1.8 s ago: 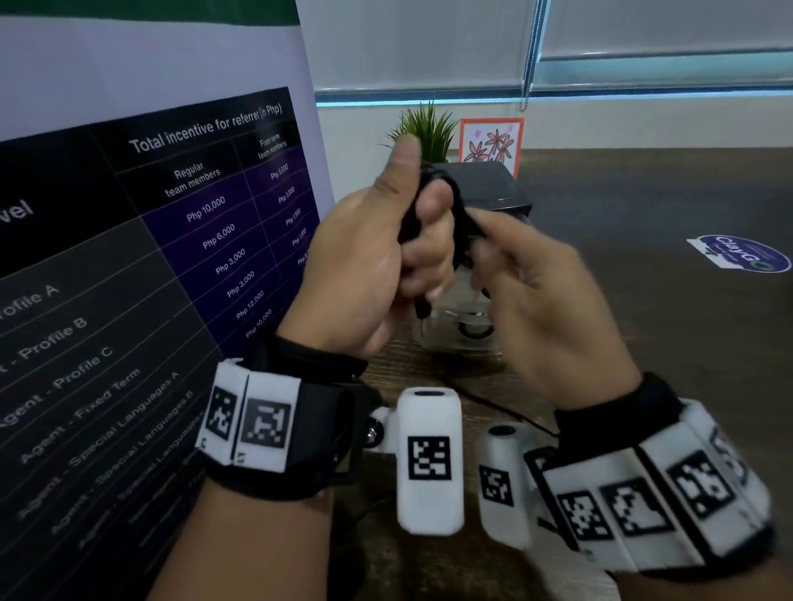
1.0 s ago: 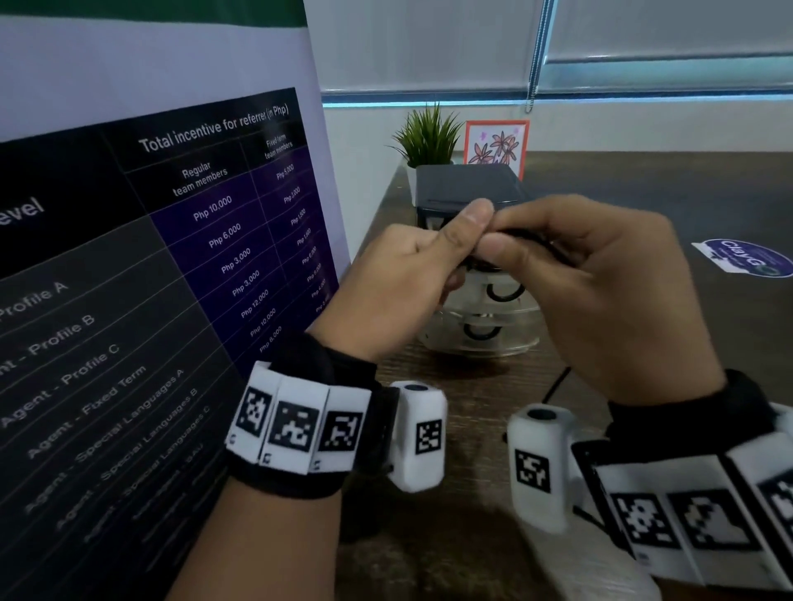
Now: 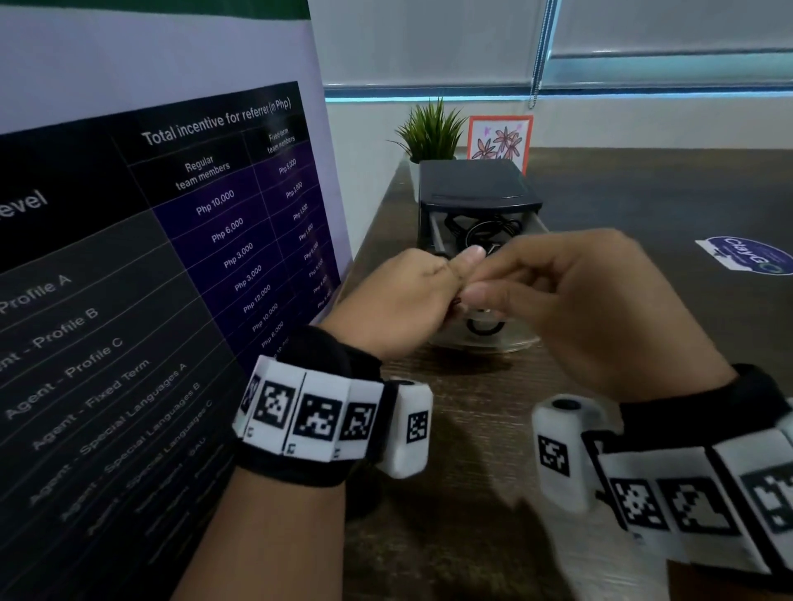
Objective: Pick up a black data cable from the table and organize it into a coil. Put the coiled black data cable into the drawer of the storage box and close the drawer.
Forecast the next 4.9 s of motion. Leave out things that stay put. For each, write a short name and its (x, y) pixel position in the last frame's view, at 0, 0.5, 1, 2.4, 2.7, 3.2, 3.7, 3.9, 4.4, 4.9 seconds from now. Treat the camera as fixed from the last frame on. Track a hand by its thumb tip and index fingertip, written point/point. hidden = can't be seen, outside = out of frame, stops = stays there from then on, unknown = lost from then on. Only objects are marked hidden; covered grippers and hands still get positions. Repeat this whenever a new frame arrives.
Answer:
black data cable: (461, 301) (456, 301) (461, 295) (478, 299) (458, 298) (468, 262) (509, 171) (493, 226) (473, 255) (475, 254)
left hand: (481, 245)/(449, 319) (485, 216)/(462, 294) (465, 216)/(449, 281) (486, 237)/(479, 287) (486, 246)/(479, 284) (457, 215)/(477, 246) (441, 267)/(430, 228) (449, 290)/(430, 252) (457, 293)/(446, 280) (456, 291)/(444, 282)
right hand: (460, 290)/(464, 292) (472, 245)/(472, 289) (505, 237)/(496, 248) (482, 310)/(445, 237) (513, 313)/(485, 206) (503, 275)/(469, 242) (539, 185)/(524, 137) (514, 202)/(484, 183) (497, 256)/(456, 265) (489, 251)/(482, 245)

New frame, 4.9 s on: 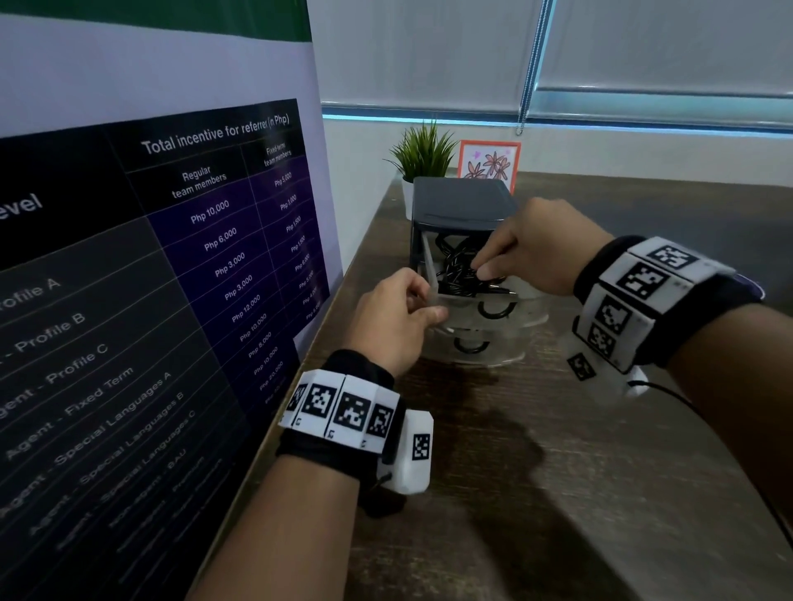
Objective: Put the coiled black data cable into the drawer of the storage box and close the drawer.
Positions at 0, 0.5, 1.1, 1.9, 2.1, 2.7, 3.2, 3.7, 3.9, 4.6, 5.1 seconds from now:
clear plastic drawer with black cables: (482, 283) (482, 283) (482, 283) (476, 285) (479, 283) (470, 266) (466, 257) (468, 248) stops
clear plastic drawer with white cables: (472, 341) (472, 341) (472, 341) (472, 341) (472, 341) (472, 341) (472, 341) (472, 341) (468, 312) (468, 281) (466, 281)
left hand: (447, 307)/(435, 299) (451, 303)/(435, 294) (448, 300)/(436, 291) (434, 195)/(441, 177) (442, 207)/(446, 201) (441, 204)/(448, 199) (444, 204)/(450, 201) stops
right hand: (479, 270)/(472, 264) (494, 250)/(489, 254) (471, 250)/(471, 259) (478, 307)/(467, 247) (476, 309)/(468, 252) (457, 277)/(459, 238) (466, 247)/(459, 240) (461, 236)/(505, 245) (475, 341)/(509, 319) (498, 277)/(533, 277) (468, 327)/(460, 294)

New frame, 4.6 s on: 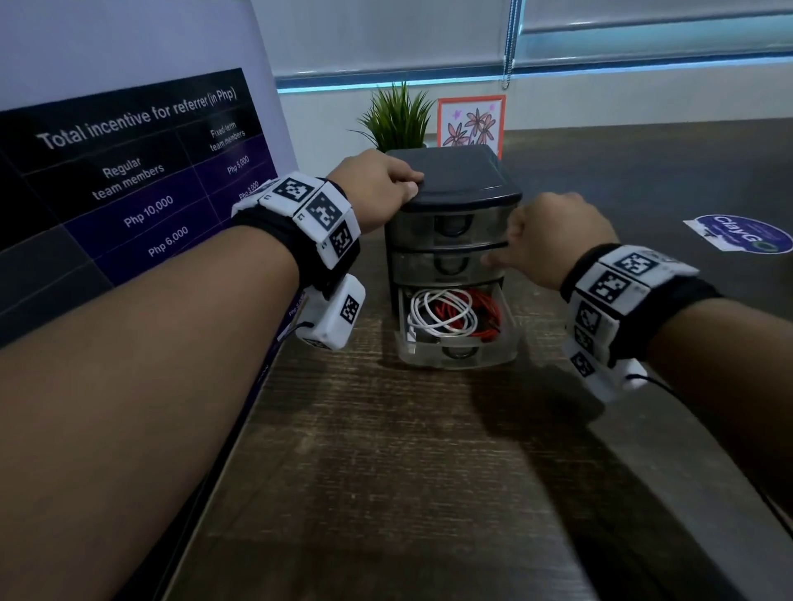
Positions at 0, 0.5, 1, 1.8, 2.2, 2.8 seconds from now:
clear plastic drawer with red and white cables: (455, 326) (454, 327) (449, 326) (443, 300) stops
left hand: (414, 181)/(424, 177) (413, 181)/(423, 177) (411, 180)/(422, 174) (409, 179)/(421, 175) (412, 179)/(410, 185) (417, 187)/(415, 182)
right hand: (483, 257)/(524, 254) (449, 322)/(439, 282) (460, 342)/(460, 337) (473, 293)/(475, 306) (461, 186)/(475, 135) (453, 186)/(464, 179)

